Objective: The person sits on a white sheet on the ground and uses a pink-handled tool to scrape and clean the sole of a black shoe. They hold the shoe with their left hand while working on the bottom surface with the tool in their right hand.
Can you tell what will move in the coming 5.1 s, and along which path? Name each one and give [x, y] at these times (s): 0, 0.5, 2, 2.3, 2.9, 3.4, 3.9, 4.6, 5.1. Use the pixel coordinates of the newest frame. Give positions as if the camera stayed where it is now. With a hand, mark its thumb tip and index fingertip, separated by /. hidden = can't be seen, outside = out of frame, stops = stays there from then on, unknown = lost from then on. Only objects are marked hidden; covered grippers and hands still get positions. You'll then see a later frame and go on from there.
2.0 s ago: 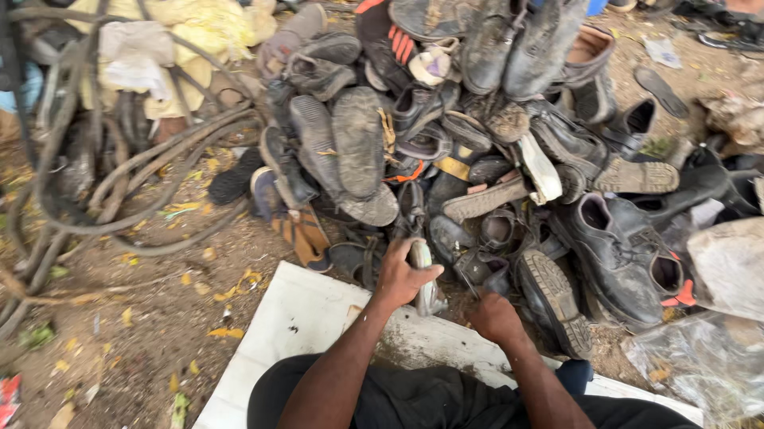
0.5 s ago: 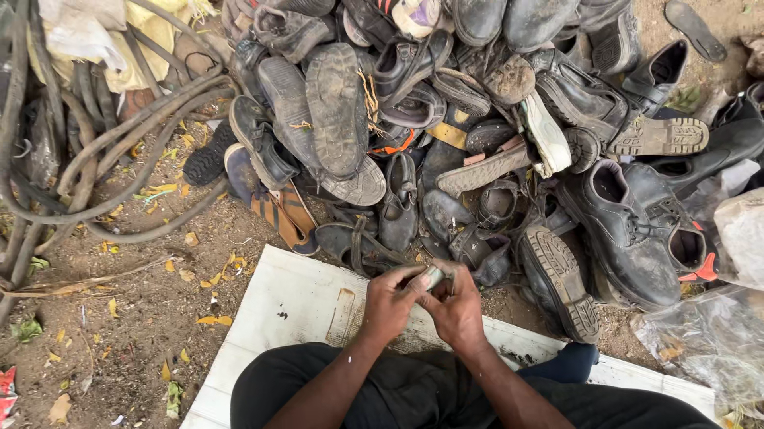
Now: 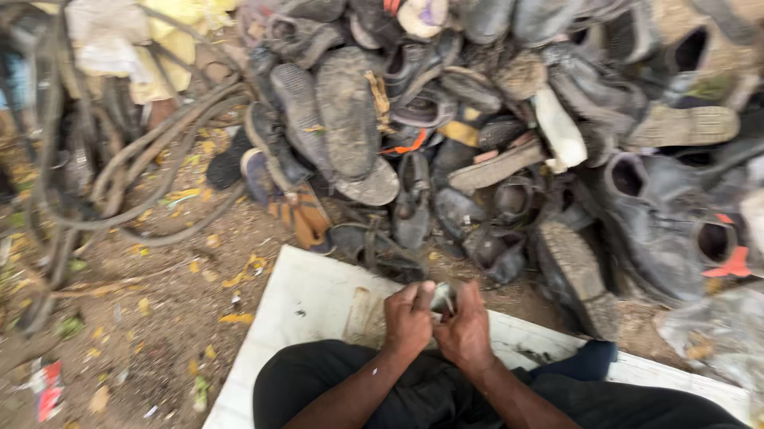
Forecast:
pink-handled knife: hidden hidden hidden [479, 343] [518, 367] outside [582, 296] hidden hidden
small white shoe sole: [442, 298] [445, 298] [444, 269] [435, 257] [391, 260] [397, 241] [256, 196] hidden hidden
pale multicolored shoe upper: [444, 303] [448, 301] [456, 285] [457, 285] [462, 324] hidden hidden hidden hidden
left hand: [431, 282]/[430, 300] [440, 272]/[446, 279] [425, 246]/[429, 257] [412, 232]/[412, 248] [353, 214]/[356, 237] [358, 198]/[365, 224] [336, 232]/[338, 246] [432, 281]/[413, 258] [507, 330]/[489, 299]
right hand: [439, 312]/[444, 282] [435, 302]/[457, 284] [455, 290]/[460, 261] [457, 291]/[460, 302] [474, 345]/[488, 369] outside [537, 270]/[532, 260] [571, 272]/[573, 275] outside

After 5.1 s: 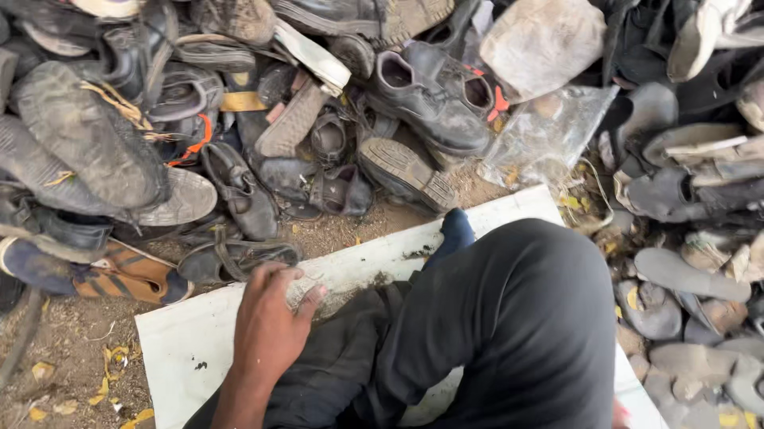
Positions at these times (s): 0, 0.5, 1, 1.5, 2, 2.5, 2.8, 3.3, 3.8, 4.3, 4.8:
pink-handled knife: hidden [631, 359] [633, 373] [632, 341] hidden hidden hidden [554, 335] [422, 290] [409, 301] [413, 303]
black shoe with strap: [239, 260] [239, 260] [239, 260] [239, 260] [239, 260] [239, 260] [239, 260] [239, 260] [239, 260] [234, 255] [299, 258]
left hand: [320, 289]/[295, 272] [312, 302]/[288, 286] [327, 301]/[303, 280] outside [224, 371]/[214, 383] [274, 398]/[262, 414] outside [292, 325]/[248, 327] [227, 254]/[216, 292] [239, 278]/[215, 273] [292, 294]/[273, 286]
right hand: [559, 333]/[560, 322] [557, 367]/[560, 347] [563, 370]/[564, 335] [569, 317]/[581, 282] [562, 306]/[562, 292] [636, 378]/[652, 391] [630, 387]/[636, 370] [525, 285]/[500, 264] [410, 300]/[395, 284] [395, 305]/[384, 291] [403, 304]/[404, 307]

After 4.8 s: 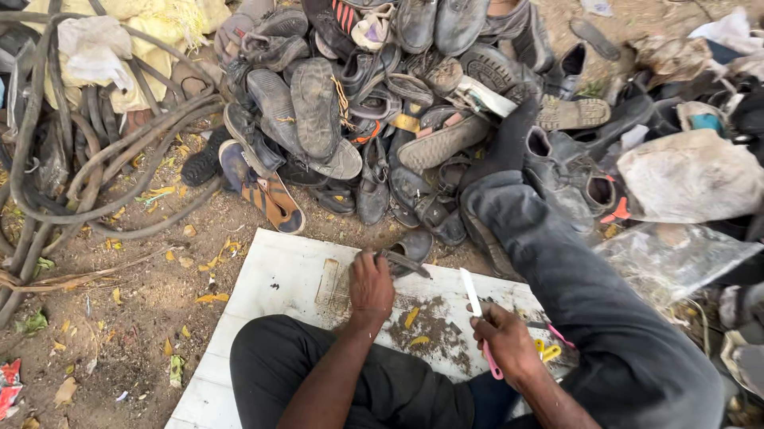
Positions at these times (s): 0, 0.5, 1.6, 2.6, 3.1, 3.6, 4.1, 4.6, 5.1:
pink-handled knife: [482, 328] [467, 363] [416, 297] [397, 303] [384, 322] [403, 325] [409, 325] [414, 324] [401, 324]
black shoe with strap: [403, 255] [409, 247] [391, 277] [386, 283] [387, 283] [390, 284] [394, 287] [398, 288] [391, 289]
left hand: [390, 273]/[382, 258] [400, 271]/[388, 257] [394, 277]/[391, 271] [387, 274]/[382, 269] [383, 267]/[384, 264] [370, 291]/[375, 287] [385, 317]/[393, 307] [398, 311]/[396, 307] [405, 302]/[396, 301]
right hand: [474, 324]/[473, 328] [455, 358]/[449, 343] [423, 305]/[422, 297] [391, 298]/[391, 305] [379, 321]/[378, 328] [396, 315]/[394, 325] [404, 307]/[397, 312] [413, 311]/[407, 320] [402, 322]/[401, 335]

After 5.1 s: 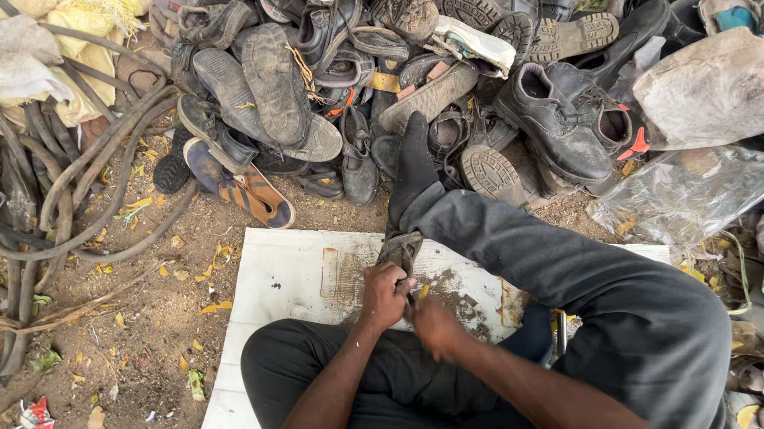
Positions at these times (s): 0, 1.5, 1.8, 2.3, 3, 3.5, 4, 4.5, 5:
pink-handled knife: [413, 305] [446, 302] [452, 301] [440, 289] [423, 273] [418, 298] [402, 300] [422, 293] hidden
black shoe with strap: [399, 260] [448, 259] [453, 261] [406, 256] [404, 258] [394, 266] [391, 270] [394, 251] [390, 250]
left hand: [414, 282]/[403, 283] [436, 276]/[446, 263] [443, 282]/[439, 281] [414, 257]/[412, 247] [401, 249]/[399, 247] [393, 244]/[394, 242] [387, 250]/[391, 248] [402, 233]/[390, 225] [407, 274]/[397, 277]
right hand: [413, 303]/[414, 315] [439, 299]/[436, 309] [449, 302]/[445, 310] [428, 257]/[428, 263] [417, 280]/[422, 292] [412, 292]/[415, 300] [405, 312]/[411, 323] [422, 293]/[426, 306] [411, 277]/[419, 283]

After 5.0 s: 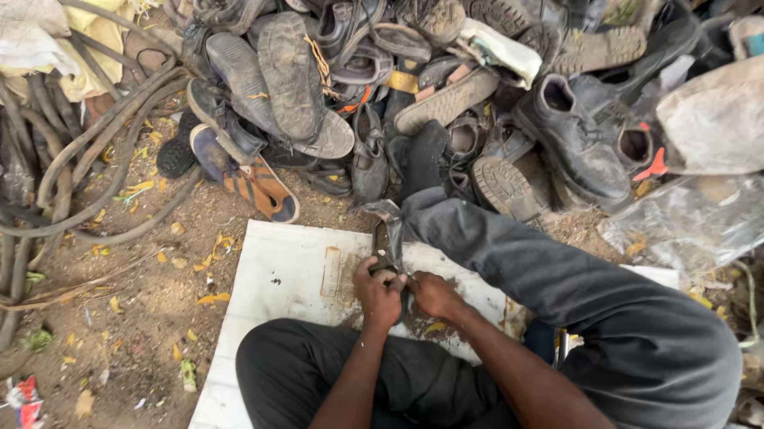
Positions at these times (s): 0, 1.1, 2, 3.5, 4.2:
pink-handled knife: hidden [412, 359] [421, 282] hidden [465, 298]
black shoe with strap: [388, 253] [392, 271] [392, 254] [397, 283] [393, 251]
left hand: [404, 278]/[394, 280] [381, 276]/[385, 257] [389, 276]/[379, 272] [398, 313]/[393, 316] [410, 273]/[387, 261]
right hand: [408, 281]/[416, 287] [407, 347]/[405, 368] [423, 293]/[419, 272] [439, 321]/[444, 323] [467, 301]/[462, 293]

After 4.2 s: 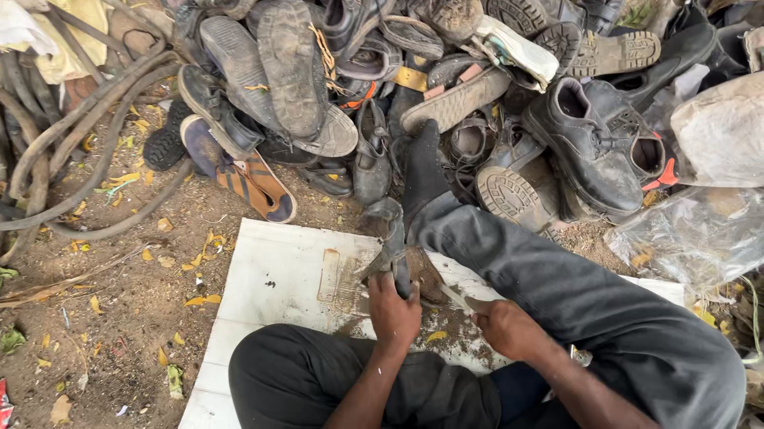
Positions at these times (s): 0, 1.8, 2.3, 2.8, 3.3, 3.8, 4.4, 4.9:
pink-handled knife: [470, 310] hidden [488, 286] [456, 292] [463, 289] [457, 293] [397, 277] [403, 292]
black shoe with strap: [399, 260] [404, 268] [318, 263] hidden hidden hidden hidden hidden
small dusty black shoe: [371, 155] [371, 155] [371, 155] [379, 160] [357, 276] [374, 254] stops
left hand: [416, 283]/[392, 269] [450, 255]/[444, 246] [327, 284]/[325, 281] [369, 186]/[369, 168] [379, 309]/[373, 305] [369, 273]/[358, 274] [373, 270]/[367, 268] [375, 264]/[364, 267]
right hand: [473, 313]/[467, 304] [457, 329]/[449, 320] [494, 299]/[485, 275] [465, 298]/[457, 281] [469, 299]/[460, 273] [465, 305]/[460, 284] [413, 300]/[405, 268] [406, 295]/[402, 283]

